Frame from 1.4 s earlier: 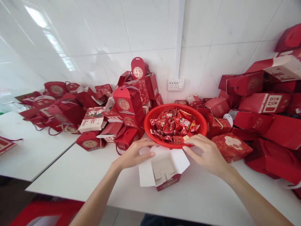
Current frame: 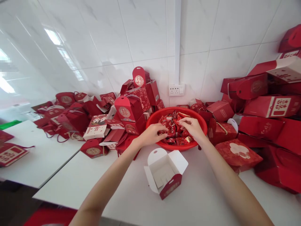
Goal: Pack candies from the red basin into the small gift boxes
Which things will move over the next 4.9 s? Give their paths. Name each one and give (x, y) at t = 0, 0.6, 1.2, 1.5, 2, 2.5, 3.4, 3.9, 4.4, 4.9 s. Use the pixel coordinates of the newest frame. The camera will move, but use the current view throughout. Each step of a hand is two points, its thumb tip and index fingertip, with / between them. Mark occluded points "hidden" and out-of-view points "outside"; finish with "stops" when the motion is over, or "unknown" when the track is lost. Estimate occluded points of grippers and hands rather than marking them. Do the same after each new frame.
red and white candy packets: hidden hidden (176, 125) (180, 125) (186, 121) (184, 121) (187, 120) (187, 120) (193, 119) (207, 117)
left hand: (167, 135)/(169, 134) (173, 122)/(170, 127) (175, 130)/(178, 122) (177, 128)/(176, 121) (172, 147)/(176, 139) (174, 145)/(174, 141) (170, 128)/(172, 118) (173, 140)/(170, 136) (167, 128)/(174, 125) unknown
right hand: (178, 122)/(179, 123) (176, 122)/(177, 125) (174, 122)/(173, 123) (172, 132)/(174, 128) (182, 120)/(183, 117) (179, 121)/(180, 118) (182, 118)/(183, 118) (182, 119)/(183, 118) (191, 115)/(193, 115) (206, 114)/(208, 116)

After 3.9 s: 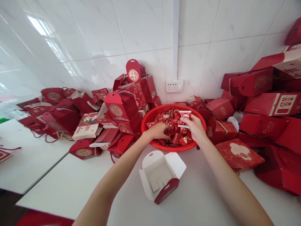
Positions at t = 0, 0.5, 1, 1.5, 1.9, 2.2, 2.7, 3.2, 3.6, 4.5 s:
red and white candy packets: (185, 119) (192, 117) (207, 116) (206, 116) (205, 116) (204, 115) (204, 115) (203, 115) (202, 114) (200, 114)
left hand: (170, 139)/(167, 135) (164, 127)/(172, 124) unknown
right hand: (179, 118)/(181, 116) (190, 113)/(192, 113) (206, 113)/(208, 115) (204, 113)/(208, 115) (204, 113)/(206, 115) (202, 113)/(204, 114) (201, 113)/(203, 113) (199, 113)/(201, 112) (199, 113)/(200, 112) (197, 113)/(198, 112)

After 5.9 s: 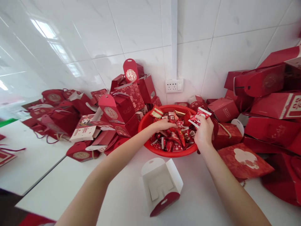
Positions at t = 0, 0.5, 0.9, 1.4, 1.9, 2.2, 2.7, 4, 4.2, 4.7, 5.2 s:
left hand: (179, 128)/(174, 126) (180, 114)/(177, 105) (162, 141)/(160, 139) (173, 136)/(171, 133) (175, 123)/(177, 114) (162, 148)/(163, 144) (172, 136)/(164, 137) (165, 140)/(170, 137) (165, 137)/(172, 132) (165, 126)/(167, 118) (170, 125)/(172, 115)

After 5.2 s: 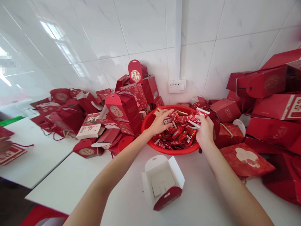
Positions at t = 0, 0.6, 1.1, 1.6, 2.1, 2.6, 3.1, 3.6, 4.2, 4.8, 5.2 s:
left hand: (173, 125)/(175, 114) (174, 127)/(173, 130) (160, 121)/(164, 120) (169, 134)/(184, 126) (165, 122)/(166, 121) (171, 136)/(176, 138) (164, 121)/(163, 127) (157, 124)/(159, 124) (158, 129)/(159, 127) stops

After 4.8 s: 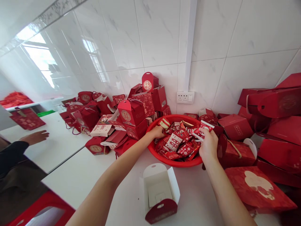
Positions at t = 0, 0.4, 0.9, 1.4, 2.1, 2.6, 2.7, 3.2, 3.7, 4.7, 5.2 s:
red and white candy packets: (204, 131) (204, 131) (204, 131) (203, 131) (203, 131) (203, 131) (202, 131) (203, 131) (197, 129) stops
left hand: (163, 136)/(164, 136) (163, 137)/(164, 136) (163, 137)/(164, 136) (163, 137)/(165, 135) (164, 137)/(165, 133) (170, 134)/(170, 133) (172, 131)/(172, 129) (172, 129)/(172, 121) (184, 124)/(185, 121) (163, 140)/(162, 139) (165, 143)/(165, 142)
right hand: (200, 128)/(202, 128) (200, 128)/(202, 128) (200, 128)/(202, 128) (200, 128)/(202, 128) (199, 128)/(202, 128) (199, 128)/(202, 129) (199, 128)/(202, 128) (199, 128)/(201, 127) (193, 127)/(194, 125) (189, 127)/(191, 125) (188, 128)/(190, 125)

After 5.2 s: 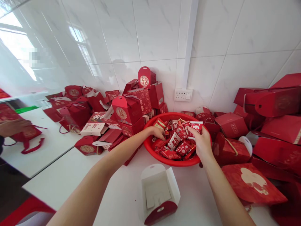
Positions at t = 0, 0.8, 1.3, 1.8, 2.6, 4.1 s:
left hand: (163, 142)/(162, 140) (171, 126)/(171, 121) (169, 126)/(168, 121) (172, 125)/(170, 123) (167, 122)/(164, 124) (173, 125)/(166, 128)

